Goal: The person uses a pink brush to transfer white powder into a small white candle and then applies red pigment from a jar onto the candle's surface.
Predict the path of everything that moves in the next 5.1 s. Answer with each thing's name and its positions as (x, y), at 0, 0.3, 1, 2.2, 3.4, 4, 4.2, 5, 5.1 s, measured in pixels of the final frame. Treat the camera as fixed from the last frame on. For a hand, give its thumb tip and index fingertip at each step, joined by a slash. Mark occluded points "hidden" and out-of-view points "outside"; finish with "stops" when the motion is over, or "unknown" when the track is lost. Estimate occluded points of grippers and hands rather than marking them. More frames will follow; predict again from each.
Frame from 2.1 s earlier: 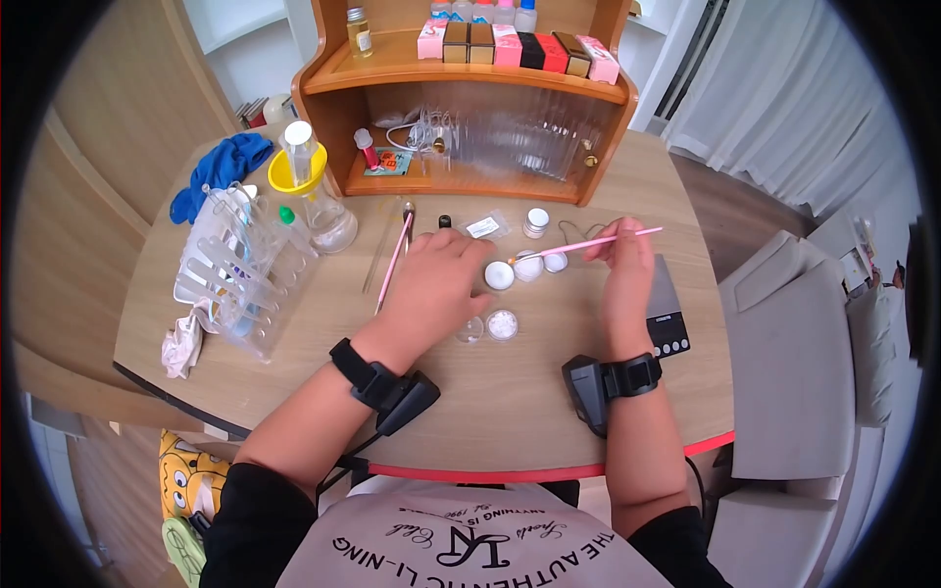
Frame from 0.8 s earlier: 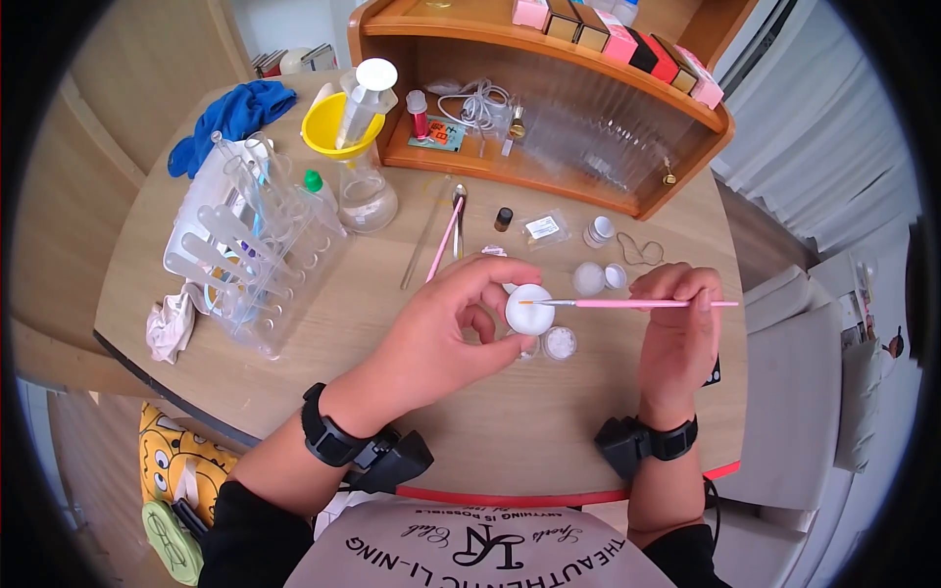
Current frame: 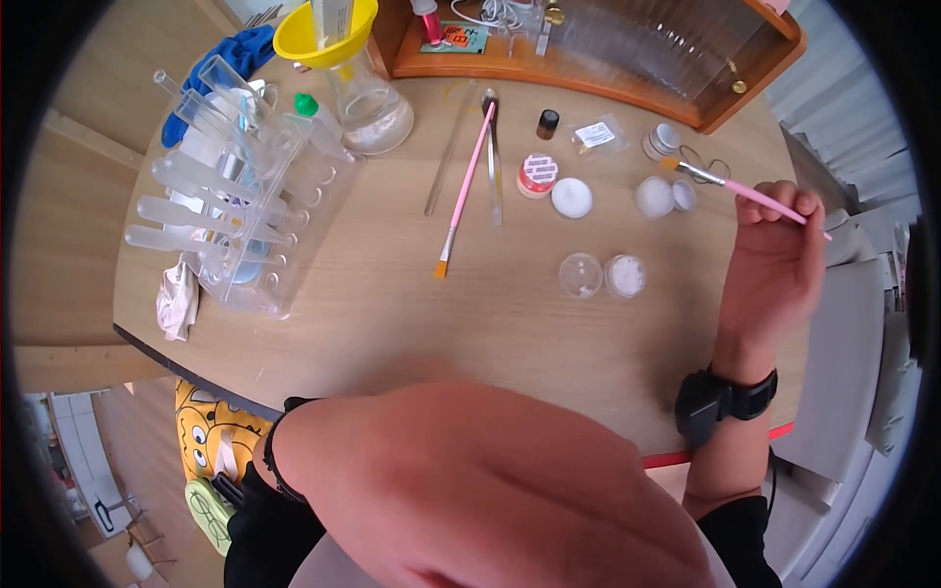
pink flat brush: (747, 193) (739, 193) (753, 217) (741, 216) (710, 192) (722, 207) (710, 219) (736, 214) (732, 225)
small white tealight candle: hidden hidden (627, 296) hidden (561, 211) (574, 211) (581, 222) (571, 212) (569, 209)
left hand: outside/(659, 584) outside (608, 376)/(641, 251) outside/(679, 538) (563, 254)/(563, 166) (576, 263)/(574, 161) (580, 266)/(582, 168) (574, 257)/(576, 165) (570, 256)/(573, 165)
right hand: (821, 220)/(801, 210) (813, 218)/(793, 208) (826, 216)/(809, 217) (812, 213)/(796, 210) (801, 200)/(766, 192) (799, 207)/(768, 203) (791, 216)/(763, 212) (802, 227)/(777, 223) (801, 232)/(777, 228)

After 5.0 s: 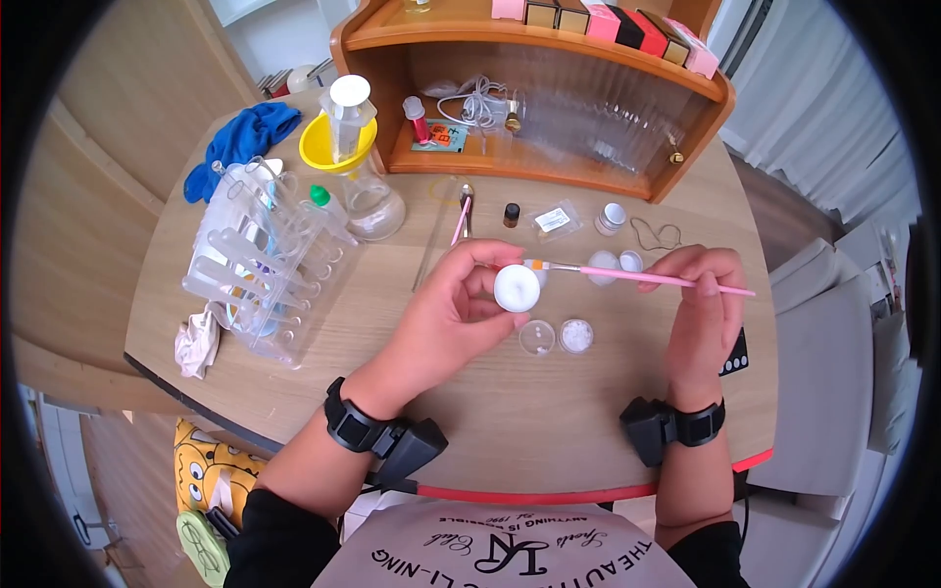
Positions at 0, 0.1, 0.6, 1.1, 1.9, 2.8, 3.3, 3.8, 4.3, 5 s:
pink flat brush: (641, 276) (636, 286) (642, 288) (642, 296) (636, 311) (649, 285) (647, 274) (614, 259) (595, 267) (587, 294)
small white tealight candle: (516, 288) (515, 287) (510, 281) (508, 279) (511, 284) (511, 298) (508, 309) stops
left hand: (520, 322)/(519, 253) (518, 321)/(518, 253) (515, 316)/(512, 249) (512, 312)/(510, 249) (512, 316)/(516, 256) (514, 326)/(523, 270) (502, 335)/(515, 287) (497, 306)/(490, 256) (500, 273)/(486, 232) (509, 340)/(502, 289)
right hand: (701, 276)/(681, 276) (699, 280)/(679, 281) (698, 284)/(678, 286) (694, 294)/(680, 293) (689, 312)/(672, 308) (697, 286)/(683, 283) (686, 270)/(670, 268) (647, 262)/(631, 259) (628, 266)/(611, 270) (619, 282)/(605, 290)

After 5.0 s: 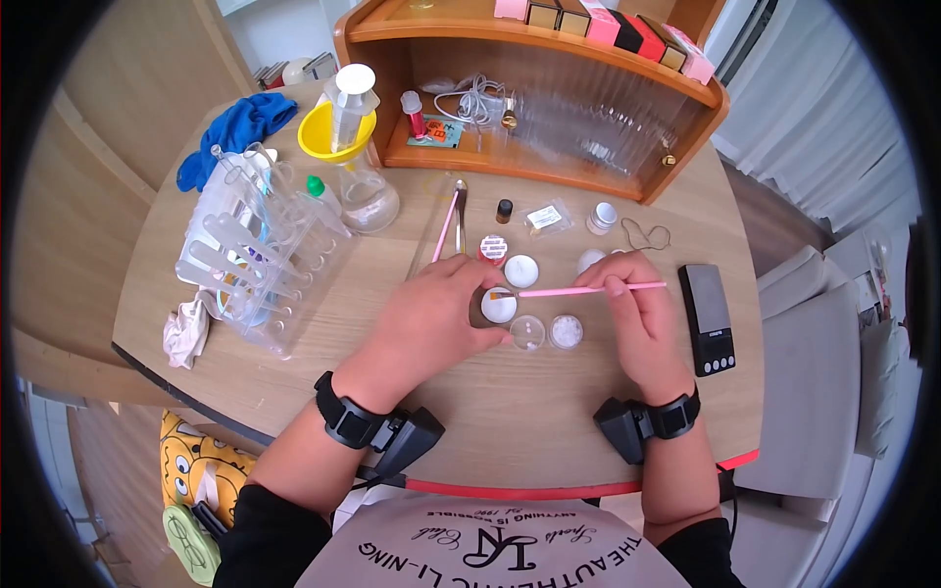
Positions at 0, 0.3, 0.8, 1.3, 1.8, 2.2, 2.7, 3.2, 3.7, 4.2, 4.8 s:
pink flat brush: (579, 290) (583, 288) (594, 289) (597, 299) (686, 232) (695, 241) (690, 248) (701, 245) (692, 242) (690, 265) (672, 273)
small white tealight candle: (498, 304) (501, 306) (499, 305) (499, 303) (501, 303) (502, 303) (523, 287) (563, 264) stops
left hand: (500, 334)/(494, 283) (496, 329)/(500, 277) (496, 327)/(501, 279) (492, 326)/(499, 281) (495, 326)/(505, 277) (494, 328)/(504, 279) (522, 307)/(534, 268) (566, 281)/(577, 252) (519, 294)/(524, 241) (515, 296)/(519, 239) (519, 297)/(519, 262)
right hand: (611, 278)/(596, 285) (618, 273)/(602, 282) (629, 274)/(613, 285) (621, 290)/(610, 297) (719, 260)/(700, 245) (745, 263)/(718, 252) (725, 257)/(700, 251) (726, 253)/(706, 246) (725, 250)/(709, 245) (731, 257)/(708, 263) (706, 263)/(683, 273)

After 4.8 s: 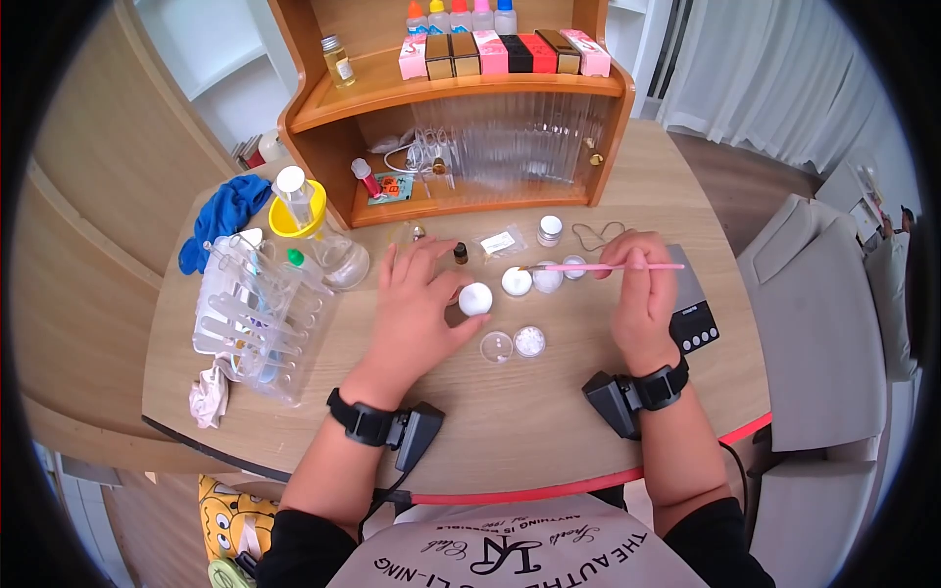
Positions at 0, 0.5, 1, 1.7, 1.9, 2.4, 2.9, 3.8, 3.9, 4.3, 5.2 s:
pink flat brush: (598, 266) (583, 268) (564, 246) (638, 229) (642, 252) (569, 172) (524, 212) (459, 280) (461, 279) (470, 272) (473, 271)
small white tealight candle: (475, 298) (462, 356) stops
small labelled glass pigment jar: (548, 234) (548, 234) (548, 234) (548, 234) (548, 234) (548, 234) (518, 247) (454, 274) (443, 283) stops
silver jar lid: (550, 225) (550, 225) (550, 225) (550, 225) (550, 225) (550, 225) (514, 243) (434, 285) (431, 287) (437, 291) (455, 280)
left hand: (475, 318)/(466, 288) (459, 374)/(457, 343) (452, 303)/(435, 271) (438, 284)/(426, 258) (429, 283)/(422, 258) (420, 282)/(419, 263) (429, 289)/(420, 268) (448, 303)/(418, 268) (449, 304)/(420, 269) (455, 305)/(423, 273) (456, 306)/(430, 273)
right hand: (628, 247)/(611, 263) (611, 253)/(595, 266) (591, 246)/(579, 246) (659, 259)/(642, 244) (629, 246)/(640, 240) (572, 182)/(568, 180) (511, 242)/(534, 230) (442, 296)/(445, 261) (440, 301)/(446, 265) (452, 298)/(466, 269) (461, 301)/(470, 271)

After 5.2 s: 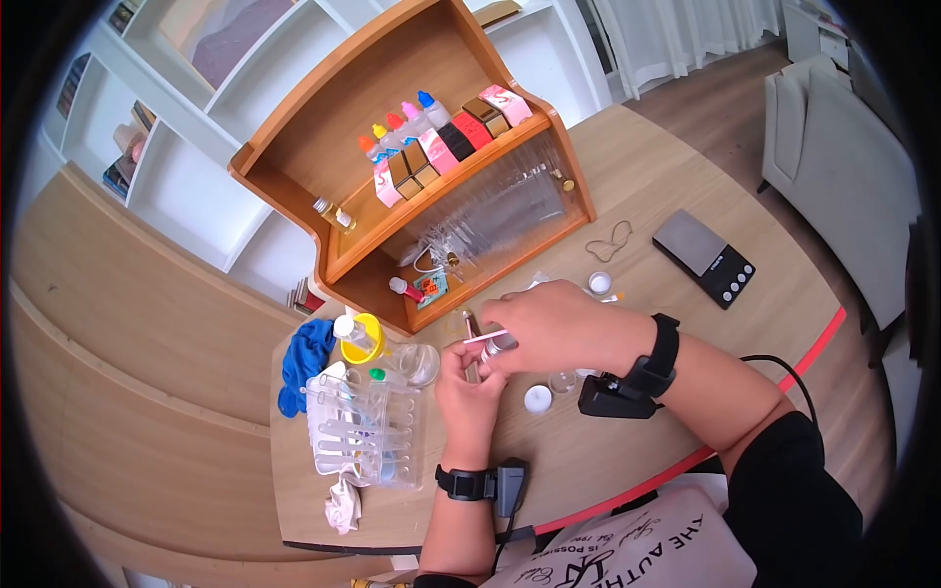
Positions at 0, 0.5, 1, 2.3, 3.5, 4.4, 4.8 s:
pink flat brush: (503, 332) (499, 314) (525, 332) (568, 292) (573, 279) (610, 442) (599, 422)
silver jar lid: (498, 343) (502, 322) hidden (536, 332) stops
left hand: (510, 362)/(478, 345) (493, 359)/(479, 340) (499, 359)/(480, 337) (514, 362)/(502, 344) (490, 354)/(496, 335) (458, 352)/(483, 334) (474, 356)/(476, 332)
right hand: (503, 359)/(501, 333) (515, 333)/(504, 321) (545, 333)/(539, 325) (569, 276)/(557, 295) (576, 260)/(567, 282) (658, 508)/(654, 446) (614, 463)/(629, 440)

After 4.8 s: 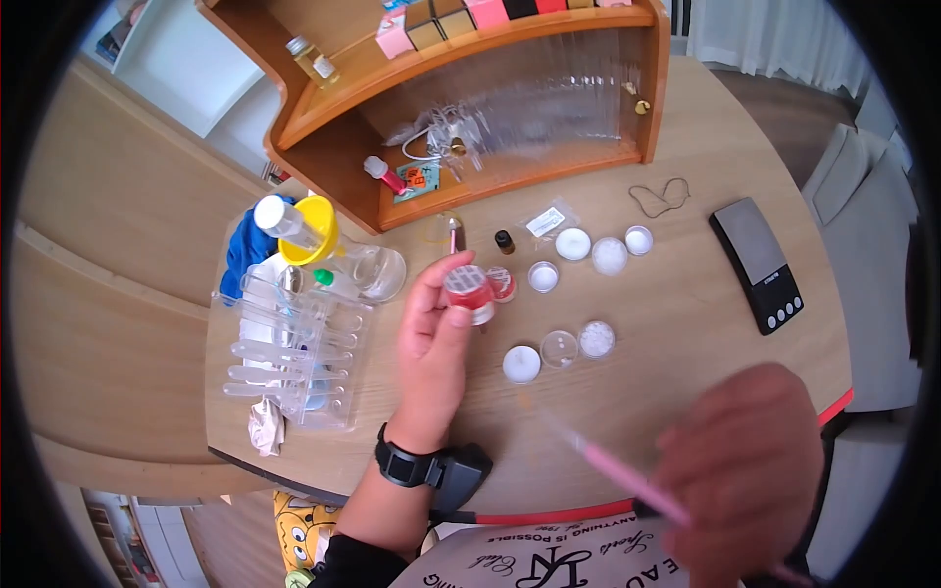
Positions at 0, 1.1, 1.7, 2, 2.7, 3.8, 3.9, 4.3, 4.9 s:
pink flat brush: (647, 492) (644, 222) (635, 222) (643, 207) (603, 292) (605, 325) (583, 337) (600, 312) (603, 304)
small white tealight candle: (522, 363) (522, 363) (522, 363) (520, 362) (525, 342) stops
small labelled glass pigment jar: (469, 293) (504, 310) (523, 319) stops
left hand: (463, 302)/(470, 260) (522, 325)/(509, 284) (525, 338)/(516, 297) (522, 395)/(501, 346) (522, 373)/(508, 336) stops
right hand: (654, 570)/(680, 534) (703, 207)/(649, 223) (675, 207)/(635, 218) (679, 193)/(652, 197) (618, 255)/(607, 280) (601, 305)/(599, 312) (578, 329)/(579, 332) (587, 313)/(587, 317) (588, 301)/(593, 307)

